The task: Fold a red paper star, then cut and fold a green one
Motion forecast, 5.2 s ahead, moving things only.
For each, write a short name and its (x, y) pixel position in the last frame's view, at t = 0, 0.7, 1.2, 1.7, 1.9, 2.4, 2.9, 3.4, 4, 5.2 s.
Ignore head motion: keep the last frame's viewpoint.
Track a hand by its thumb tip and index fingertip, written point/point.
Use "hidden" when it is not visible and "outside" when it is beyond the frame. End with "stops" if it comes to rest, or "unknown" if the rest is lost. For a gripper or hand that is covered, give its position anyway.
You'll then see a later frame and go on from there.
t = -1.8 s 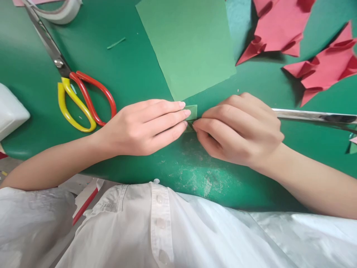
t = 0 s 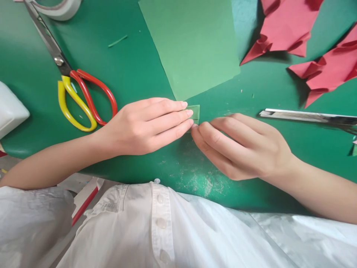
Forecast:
left hand: (175, 130)/(191, 125) (177, 129)/(187, 127) (176, 132)/(186, 127) (178, 130)/(192, 125) (177, 131)/(191, 127) (179, 130)/(192, 125) (175, 131)/(187, 129) (177, 131)/(190, 129) (170, 135)/(190, 135) (176, 137)/(191, 131)
right hand: (196, 133)/(199, 137) (200, 134)/(205, 138) (202, 131)/(210, 140) (206, 129)/(208, 134) (202, 123)/(200, 120) (203, 123)/(198, 122) (202, 120)/(200, 120) (202, 123)/(200, 122) (202, 123)/(202, 124) (200, 117)/(202, 120)

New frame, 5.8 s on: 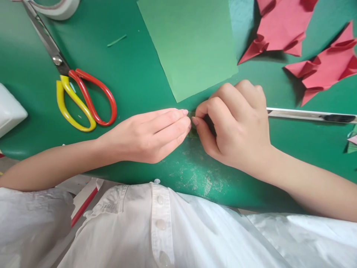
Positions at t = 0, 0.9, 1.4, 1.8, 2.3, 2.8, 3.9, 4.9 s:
right hand: (195, 113)/(203, 117) (198, 122)/(206, 123) (193, 126)/(202, 120) (196, 123)/(200, 124) (194, 129)/(203, 137) (194, 133)/(203, 139) (197, 127)/(225, 143) (198, 125)/(198, 119)

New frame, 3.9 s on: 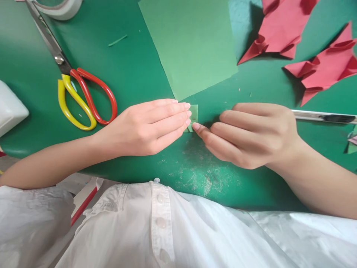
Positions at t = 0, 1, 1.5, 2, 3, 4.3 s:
left hand: (177, 128)/(188, 125) (178, 135)/(189, 134) (177, 131)/(185, 133) (173, 135)/(187, 132) (175, 132)/(186, 132) (178, 132)/(190, 128)
right hand: (197, 126)/(225, 143) (198, 124)/(198, 118) (202, 124)/(198, 127) (201, 121)/(200, 126) (196, 113)/(201, 115) (196, 119)/(206, 120)

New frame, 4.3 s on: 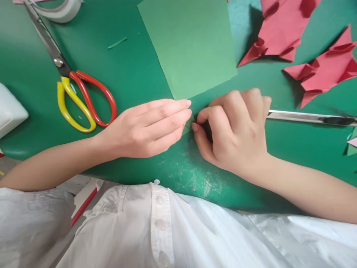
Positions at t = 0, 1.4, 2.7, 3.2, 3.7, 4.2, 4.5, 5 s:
small folded green paper: (190, 123) (189, 118) (189, 118) (190, 120) (190, 120) (189, 120) (181, 130) (152, 106)
left hand: (177, 134)/(190, 130) (175, 131)/(186, 128) (178, 129)/(185, 126) (177, 129)/(184, 125) (172, 133)/(186, 131) (177, 133)/(187, 129) (174, 138)/(190, 122) (151, 110)/(158, 86)
right hand: (195, 121)/(206, 121) (190, 132)/(194, 137) (193, 126)/(211, 138) (197, 128)/(217, 145) (203, 125)/(202, 124) (198, 118)/(197, 116) (192, 118)/(191, 122) (166, 92)/(164, 96)

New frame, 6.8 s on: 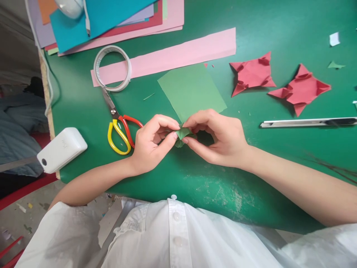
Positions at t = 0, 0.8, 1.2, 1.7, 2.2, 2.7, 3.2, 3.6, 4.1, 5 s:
small folded green paper: (182, 136) (181, 135) (183, 135) (184, 138) (185, 137) (186, 139) (187, 142) (189, 139) (189, 140) (186, 141)
left hand: (178, 132)/(178, 131) (182, 134)/(182, 124) (184, 137)/(186, 126) (188, 139)/(185, 128) (187, 141)/(180, 128) (189, 142)/(181, 132) (187, 137)/(180, 142) (183, 134)/(180, 136) (181, 137)/(184, 137) (181, 141)/(184, 144)
right hand: (184, 136)/(184, 130) (189, 129)/(185, 131) (188, 128)/(185, 129) (188, 127)/(186, 131) (188, 129)/(190, 128) (185, 131)/(196, 130) (187, 132)/(194, 129) (185, 134)/(196, 140) (186, 137)/(193, 144) (188, 137)/(197, 149)

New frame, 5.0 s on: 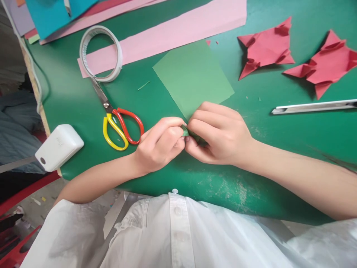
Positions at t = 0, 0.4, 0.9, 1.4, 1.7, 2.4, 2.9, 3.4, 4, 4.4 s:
left hand: (181, 134)/(184, 137) (179, 131)/(180, 133) (180, 128)/(182, 129) (179, 127)/(181, 127) (178, 127)/(179, 131) (184, 130)/(183, 128) (185, 133)/(188, 131) (184, 130)/(183, 131) (180, 130)/(178, 134) (184, 130)/(180, 132)
right hand: (188, 129)/(198, 142) (186, 131)/(192, 139) (182, 133)/(190, 138) (185, 128)/(191, 136) (184, 127)/(193, 138) (189, 128)/(201, 138) stops

